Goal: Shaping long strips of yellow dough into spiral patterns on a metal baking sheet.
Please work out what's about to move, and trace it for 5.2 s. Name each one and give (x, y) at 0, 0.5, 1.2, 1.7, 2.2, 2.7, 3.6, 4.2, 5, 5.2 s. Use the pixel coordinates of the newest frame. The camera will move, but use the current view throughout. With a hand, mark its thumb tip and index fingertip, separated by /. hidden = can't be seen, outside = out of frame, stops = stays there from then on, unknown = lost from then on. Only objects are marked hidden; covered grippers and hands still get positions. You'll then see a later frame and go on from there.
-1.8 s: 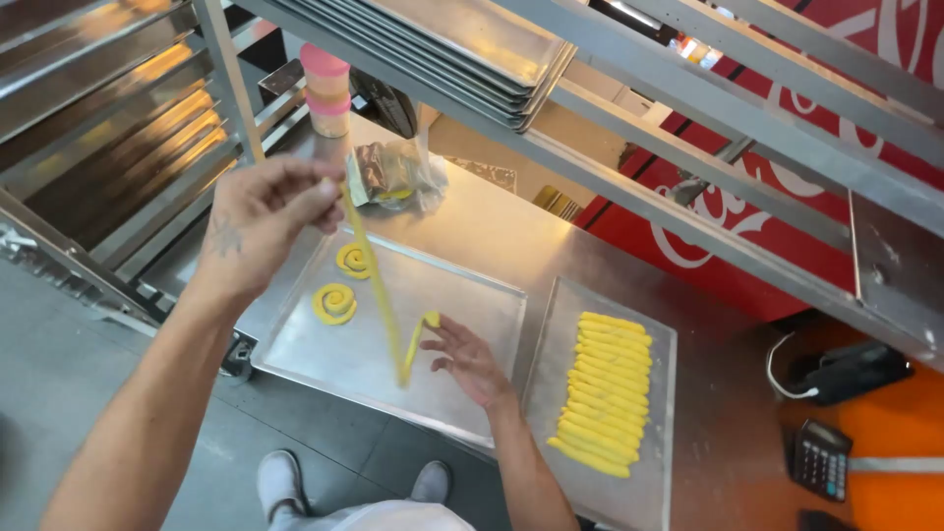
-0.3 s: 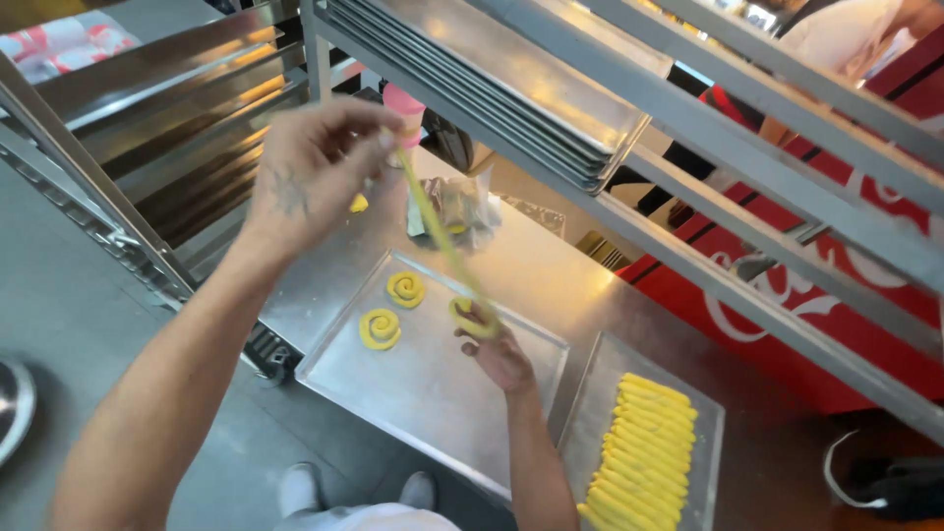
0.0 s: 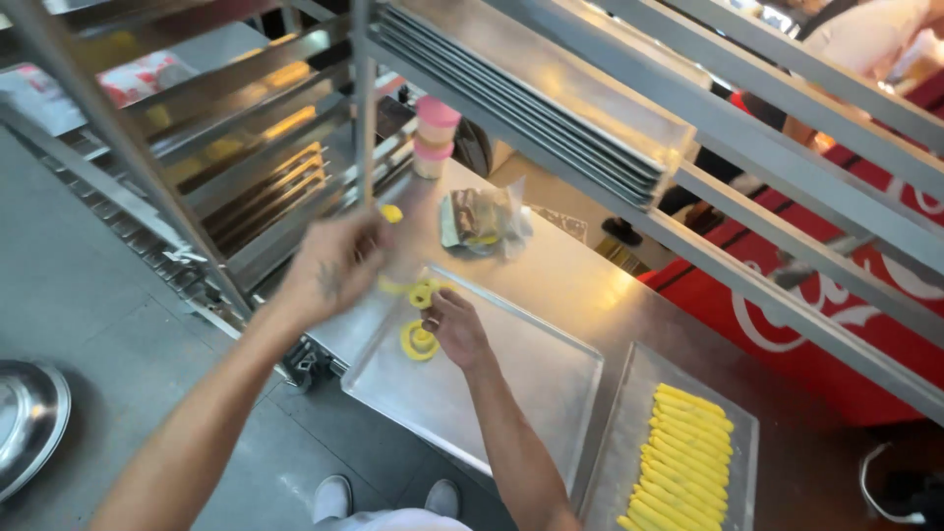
yellow dough strip: (411, 291) (394, 370) (402, 379) stops
yellow dough strip: (657, 530) (657, 530) (657, 530) (657, 530) (657, 530) (657, 530) (657, 530) (657, 530) (667, 529) outside
left hand: (382, 251)/(387, 240) (382, 320)/(399, 355) (412, 364)/(407, 366) (409, 377)/(416, 361) (384, 392)/(389, 386) (383, 405)/(392, 390) (403, 359)/(419, 354) (391, 376)/(403, 357) (634, 508)/(622, 498) (652, 527)/(639, 517)
right hand: (434, 295)/(432, 294) (386, 383)/(391, 364) (401, 373)/(408, 371) (416, 387)/(434, 374) (418, 407)/(416, 393) (401, 408)/(408, 381) (397, 402)/(412, 371) (456, 399)/(468, 379) outside outside

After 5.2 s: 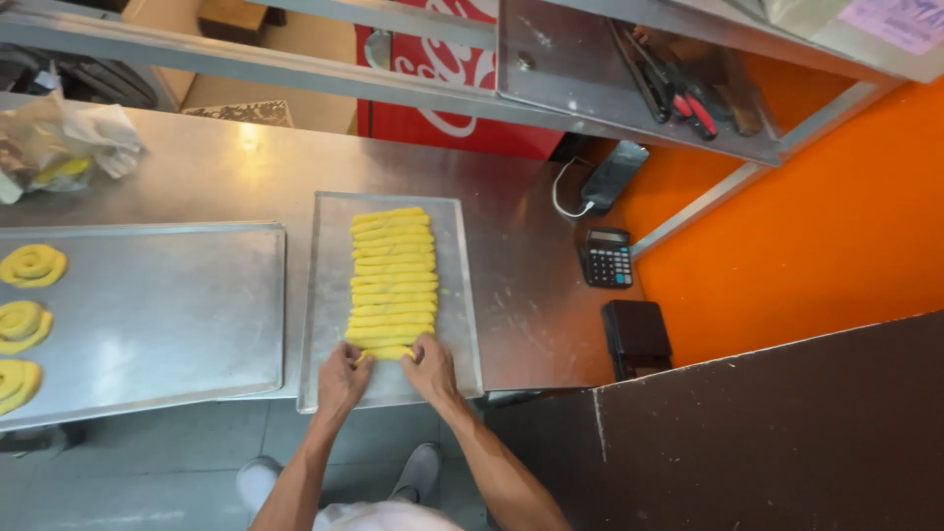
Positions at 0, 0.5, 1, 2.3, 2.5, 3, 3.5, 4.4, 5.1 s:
yellow dough strip: (385, 353) (370, 398) (368, 422) (384, 396) (371, 403) (378, 390) (383, 391) (360, 354) (190, 291)
left hand: (368, 359)/(357, 359) (349, 388)/(366, 371) (346, 409)/(357, 398) (350, 365)/(363, 346) (235, 404)/(256, 387) (292, 357)/(319, 343) (307, 376)/(322, 359) (184, 341)/(179, 341) outside
right hand: (406, 358)/(415, 355) (405, 398)/(405, 387) (414, 428)/(421, 413) (433, 388)/(427, 361) (534, 387)/(527, 377) (458, 371)/(455, 358) (465, 379)/(464, 372) (529, 360)/(529, 356) (300, 364)/(294, 356)

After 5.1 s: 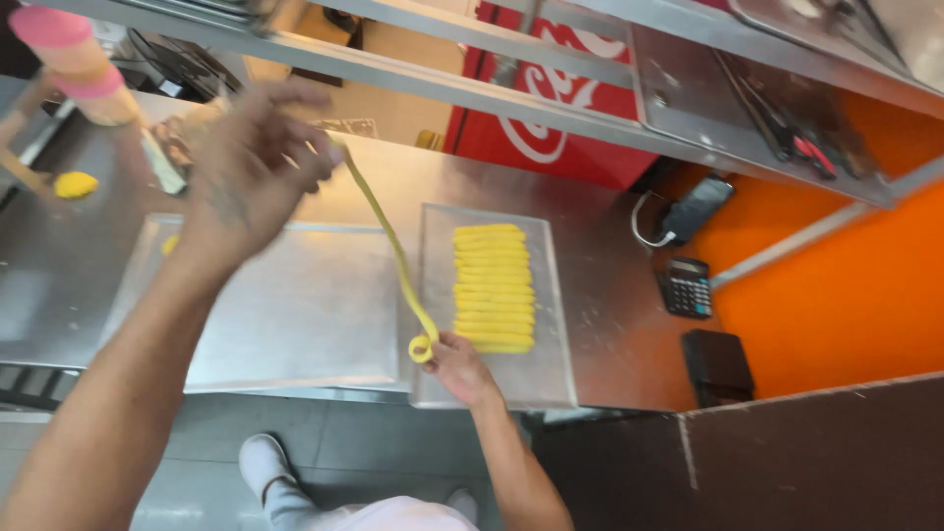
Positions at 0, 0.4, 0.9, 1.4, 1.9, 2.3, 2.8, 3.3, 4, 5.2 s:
yellow dough strip: (400, 260) (182, 262) (294, 250) (254, 251) (259, 247) (250, 241) (248, 246) (260, 246) stops
yellow dough strip: (494, 348) (494, 348) (494, 348) (494, 348) (494, 348) (494, 348) (494, 348) (494, 348) (494, 348) (443, 371)
left hand: (337, 156)/(331, 98) (178, 207)/(186, 202) (265, 230)/(298, 249) (260, 251)/(262, 247) (256, 245)/(258, 224) (236, 281)/(245, 262) (236, 248)/(239, 225) (248, 251)/(258, 242) (446, 330)/(444, 328) (398, 364)/(406, 351)
right hand: (429, 345)/(424, 337) (199, 282)/(201, 262) (286, 246)/(293, 241) (256, 247)/(260, 250) (269, 275)/(285, 273) (248, 266)/(270, 236) (252, 251)/(263, 227) (251, 281)/(261, 246) (536, 355)/(539, 348) (487, 383)/(489, 373)

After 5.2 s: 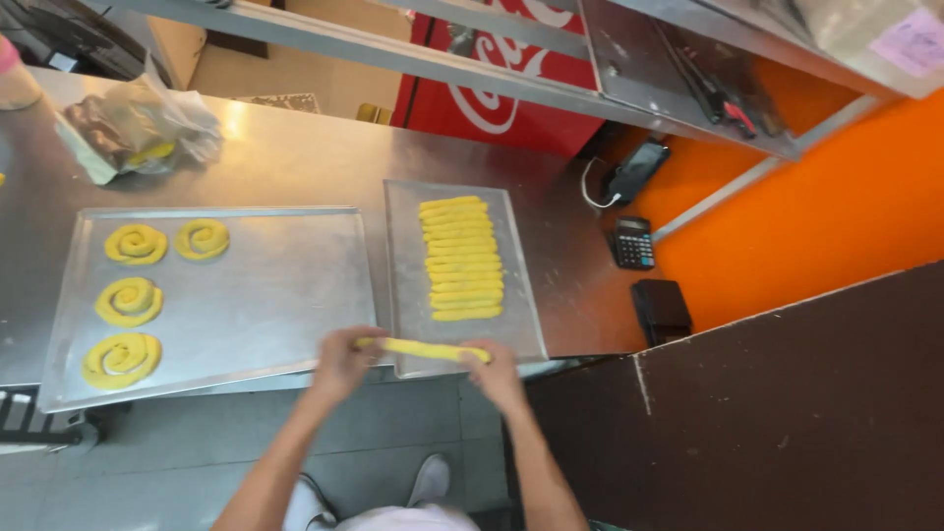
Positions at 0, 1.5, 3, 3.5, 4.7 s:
yellow dough strip: (422, 350) (539, 320) (481, 348) (401, 300) (273, 243)
left hand: (376, 348)/(383, 335) (462, 300)/(482, 301) (471, 270)/(462, 255) (348, 240)/(349, 187) (283, 244)/(278, 247)
right hand: (464, 356)/(465, 347) (589, 310)/(584, 283) (557, 336)/(550, 327) (434, 307)/(406, 290) (270, 242)/(274, 238)

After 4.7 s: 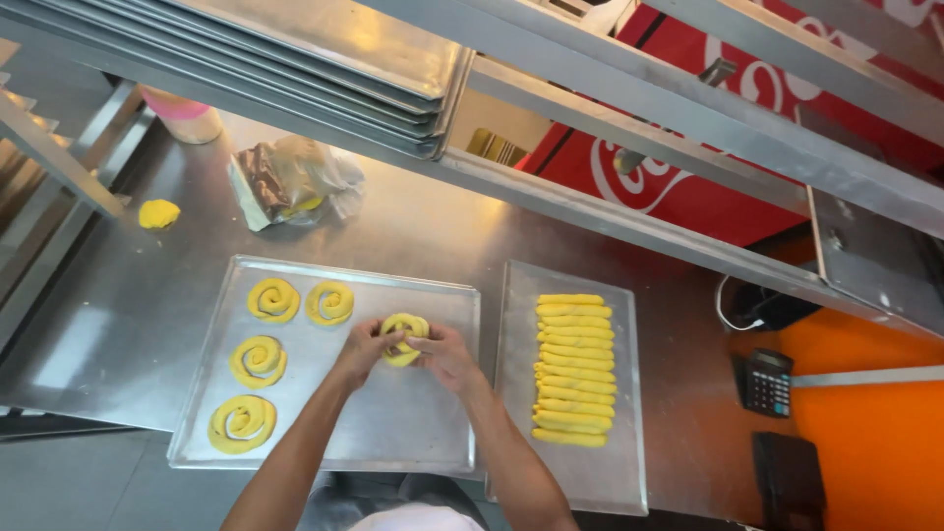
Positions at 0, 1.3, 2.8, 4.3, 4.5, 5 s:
yellow dough strip: (403, 339) (395, 310) (384, 308) stops
yellow dough strip: (569, 438) (569, 438) (568, 429) outside (586, 476) (569, 482)
left hand: (408, 333)/(401, 329) (376, 313)/(389, 285) (548, 430)/(527, 425) outside (519, 492)/(517, 466) (436, 490)/(434, 479)
right hand: (400, 339)/(403, 329) (392, 320)/(413, 288) (595, 444)/(605, 430) outside/(742, 530) (645, 494)/(645, 478) (687, 508)/(688, 508)

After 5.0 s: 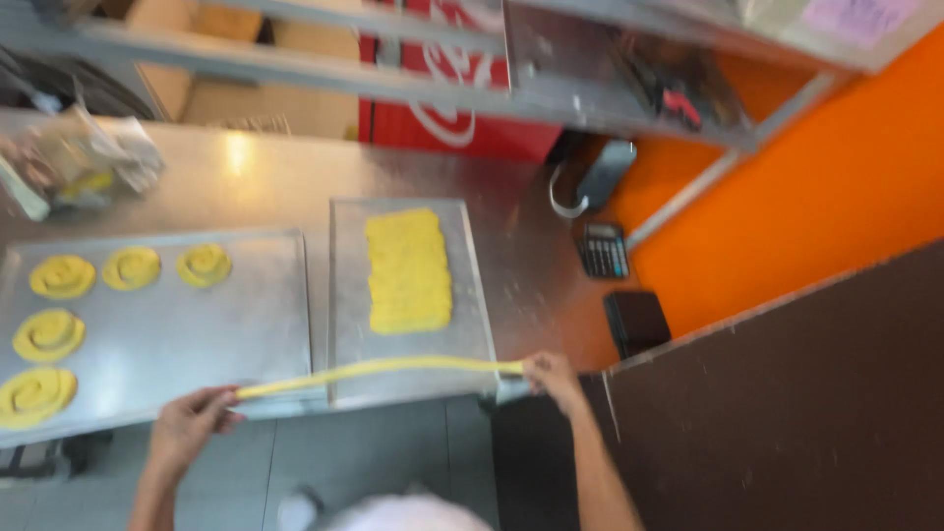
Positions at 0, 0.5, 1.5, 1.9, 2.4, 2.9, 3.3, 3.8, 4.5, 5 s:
yellow dough strip: (386, 364) (377, 369) (228, 292) outside (189, 290) (256, 269) (262, 270) (258, 266) stops
left hand: (232, 395)/(237, 390) (186, 411)/(194, 409) (40, 222)/(6, 180) outside/(4, 268) (165, 263)/(220, 288) (274, 266)/(273, 263) (261, 271)/(256, 236) (249, 271)/(259, 254) (234, 275)/(245, 258) (242, 275)/(235, 246)
right hand: (524, 368)/(525, 368) (557, 355)/(558, 356) (326, 359)/(322, 352) (2, 391)/(27, 342) (185, 292)/(196, 283) (242, 264)/(256, 261) (261, 279)/(285, 266) (246, 266)/(260, 244) (260, 280)/(265, 244) (249, 298)/(257, 267)

